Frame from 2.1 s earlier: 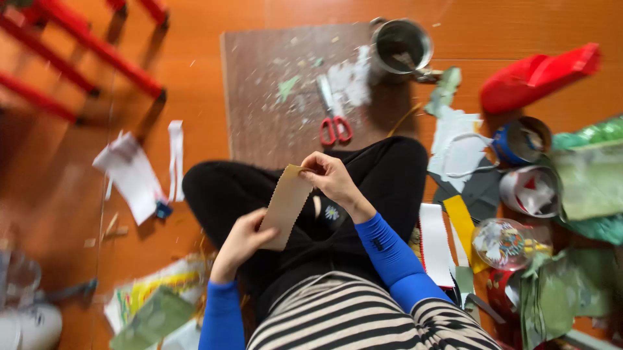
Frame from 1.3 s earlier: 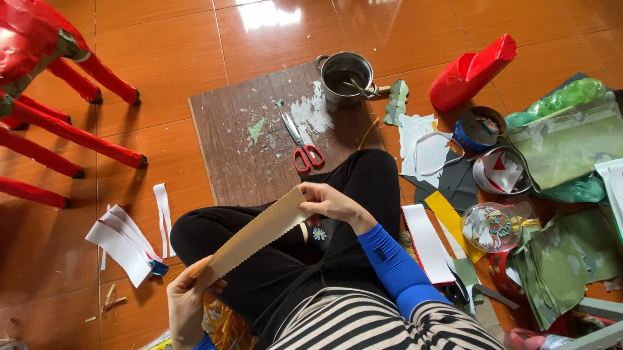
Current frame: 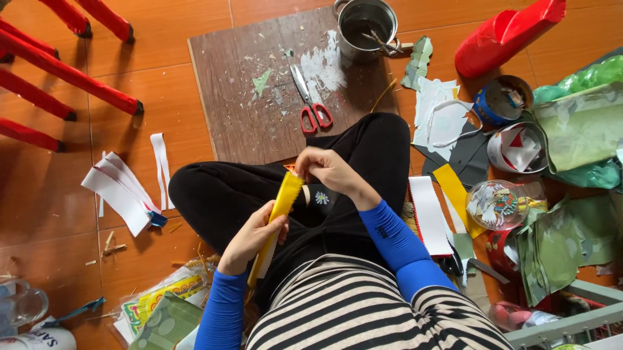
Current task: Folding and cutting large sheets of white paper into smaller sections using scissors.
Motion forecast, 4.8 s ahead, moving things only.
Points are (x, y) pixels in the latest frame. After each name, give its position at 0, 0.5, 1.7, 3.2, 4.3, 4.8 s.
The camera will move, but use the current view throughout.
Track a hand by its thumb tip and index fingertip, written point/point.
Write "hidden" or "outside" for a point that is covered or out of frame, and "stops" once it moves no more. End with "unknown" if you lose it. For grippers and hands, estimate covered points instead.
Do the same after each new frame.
yellow paper strip with zigzag edge: (276, 222) (266, 215) (262, 206) (265, 217) (267, 225) (267, 228)
left hand: (284, 217)/(290, 212) (271, 208)/(279, 200) (273, 200)/(273, 186) (269, 197)/(276, 202) (271, 202)/(279, 208) (272, 203)/(280, 209)
right hand: (306, 167)/(297, 172) (371, 302)/(367, 286) (260, 169)/(264, 157) (269, 164)/(268, 160) (268, 169)/(270, 175) (268, 170)/(271, 175)

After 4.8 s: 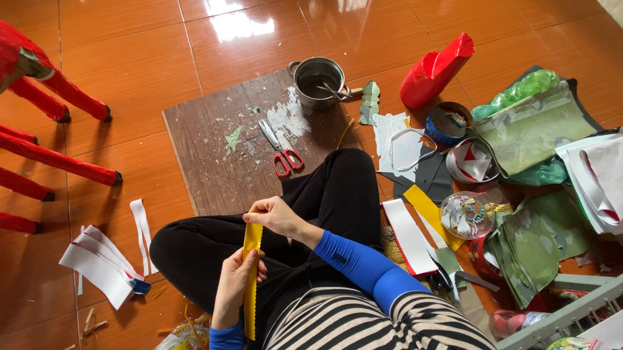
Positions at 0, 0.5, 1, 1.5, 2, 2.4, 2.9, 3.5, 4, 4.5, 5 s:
yellow paper strip with zigzag edge: (251, 276) (251, 276) (243, 264) (261, 220) (275, 206) (274, 200) (273, 194) (282, 185) (277, 191) (272, 202) (279, 214)
left hand: (253, 251)/(262, 256) (253, 253)/(262, 258) (243, 241)/(251, 243) (267, 224)/(271, 226) (269, 221)/(279, 225) (269, 219)/(282, 224) (262, 218)/(277, 224) (266, 228)/(277, 233) (253, 230)/(262, 227) (262, 229)/(274, 242) (261, 244)/(266, 260)
right hand: (246, 219)/(250, 223) (246, 215)/(251, 221) (242, 234)/(238, 233) (251, 217)/(253, 214) (263, 204)/(268, 202) (259, 207)/(263, 205) (259, 218)/(260, 215) (264, 202)/(267, 201) (264, 209)/(264, 204) (257, 209)/(259, 206) (284, 184)/(288, 183)

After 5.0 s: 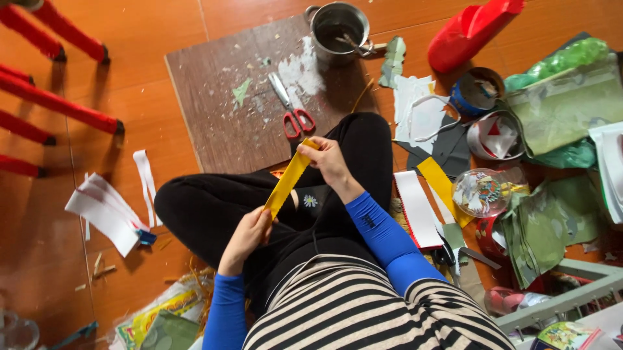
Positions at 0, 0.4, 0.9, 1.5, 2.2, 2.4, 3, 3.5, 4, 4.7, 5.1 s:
yellow paper strip with zigzag edge: (289, 179) (287, 181) (228, 183) (239, 190) (245, 197) (246, 199) (246, 202) (248, 202) (249, 199) (256, 194) (264, 183)
black scissors: (445, 254) (445, 254) (445, 254) (445, 254) (445, 254) (443, 251) (437, 241) (433, 234) (435, 236) (445, 206) (283, 173)
stack of white and red paper strips: (419, 209) (419, 209) (419, 209) (417, 207) (405, 204) (404, 202) (402, 191) stops
left hand: (269, 208)/(274, 225) (260, 207)/(261, 222) (217, 177)/(227, 161) (227, 168)/(231, 160) (233, 175)/(236, 168) (233, 176)/(237, 170) (234, 179)/(236, 172) (236, 178)/(239, 172) (237, 177)/(239, 171) (242, 168)/(249, 163) (246, 155)/(256, 151)
right hand: (296, 148)/(300, 147) (311, 144)/(309, 149) (279, 189)/(278, 184) (433, 239)/(442, 245) (408, 208)/(417, 200) (409, 200)/(414, 194) (418, 205)/(423, 203) (438, 246)/(440, 236) (443, 257)/(440, 228) (432, 200)/(432, 199) (279, 201)/(285, 168)

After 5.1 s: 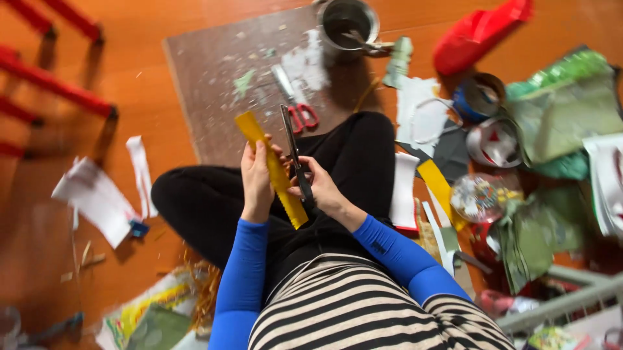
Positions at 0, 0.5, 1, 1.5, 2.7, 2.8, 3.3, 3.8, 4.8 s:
yellow paper strip with zigzag edge: (273, 170) (253, 166) (245, 158) (253, 159) (251, 161) (254, 159) (246, 159) (247, 161) (247, 155)
black scissors: (297, 160) (281, 163) (279, 166) (270, 171) (269, 177) (270, 176) (268, 178) (271, 184) (269, 183)
left hand: (258, 141)/(266, 138) (218, 121)/(230, 125) (221, 118)/(235, 132) (239, 128)/(246, 145) (236, 140)/(248, 157) (237, 143)/(250, 158) (234, 142)/(246, 158) stops
right hand: (286, 189)/(293, 157) (275, 195)/(279, 163) (278, 195)/(277, 167) (262, 201)/(264, 163) (262, 203)/(261, 175) (263, 201)/(262, 172) (263, 208)/(263, 174) (265, 215)/(266, 172) (268, 211)/(269, 177)

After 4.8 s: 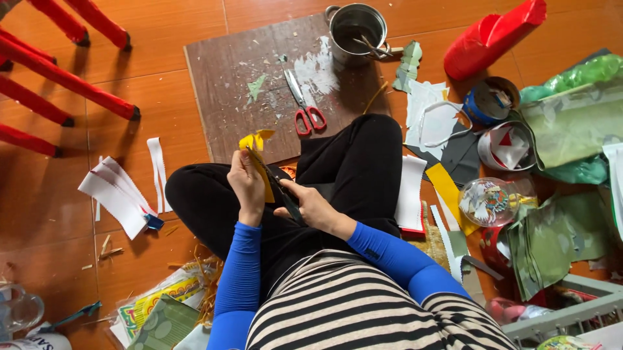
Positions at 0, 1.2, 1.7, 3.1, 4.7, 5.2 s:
yellow paper strip with zigzag edge: (258, 160) (261, 157) (261, 154) (158, 130) hidden hidden
black scissors: (278, 189) (280, 187) (283, 187) (285, 194) (416, 268) (409, 272)
left hand: (244, 149)/(257, 163) (248, 153)/(261, 168) (251, 153)/(263, 170) (155, 132)/(148, 110) unknown
right hand: (276, 216)/(278, 183) (277, 214)/(278, 184) (278, 212)/(279, 180) (291, 216)/(287, 195) (384, 291)/(396, 291) (422, 212)/(428, 218)

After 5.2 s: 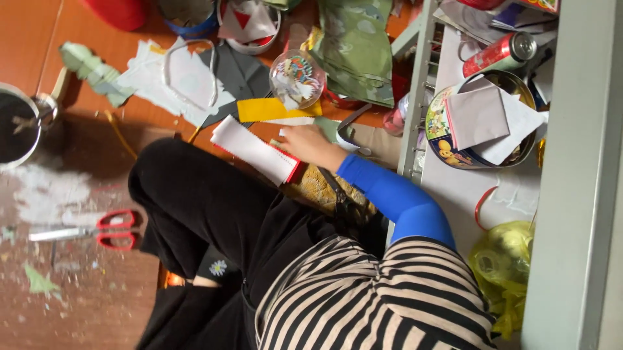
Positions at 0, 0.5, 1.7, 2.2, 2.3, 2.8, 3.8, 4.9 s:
right hand: (280, 149)/(289, 143) (188, 197)/(176, 164) (281, 63)/(277, 65) outside outside outside outside outside

